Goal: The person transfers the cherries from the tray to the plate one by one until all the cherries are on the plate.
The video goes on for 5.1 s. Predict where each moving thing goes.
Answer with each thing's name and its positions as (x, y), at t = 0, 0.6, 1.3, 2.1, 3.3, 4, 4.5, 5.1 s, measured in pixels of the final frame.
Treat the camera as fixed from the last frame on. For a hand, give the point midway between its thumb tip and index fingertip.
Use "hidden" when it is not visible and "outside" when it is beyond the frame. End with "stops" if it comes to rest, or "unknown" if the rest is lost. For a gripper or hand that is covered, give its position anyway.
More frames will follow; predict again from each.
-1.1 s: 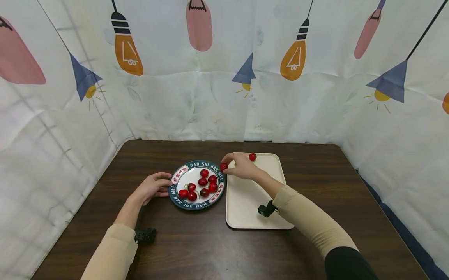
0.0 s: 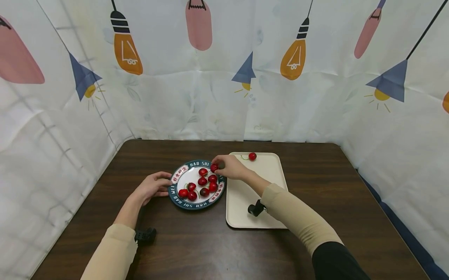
red cherry: (253, 156) (253, 156) (253, 156) (252, 156) (252, 159) (247, 158) (239, 159) (227, 162)
right hand: (206, 169) (215, 164) (236, 158) (245, 155) (245, 160) (239, 160) (231, 161) (218, 166)

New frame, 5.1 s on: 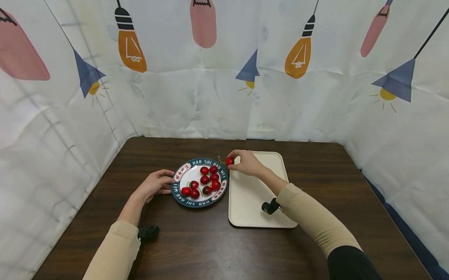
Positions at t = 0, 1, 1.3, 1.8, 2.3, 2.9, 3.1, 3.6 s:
red cherry: (229, 161) (212, 170) (208, 174) (205, 177) (205, 177) (205, 177) (205, 178) (205, 183)
right hand: (221, 164) (202, 174) (199, 177) stops

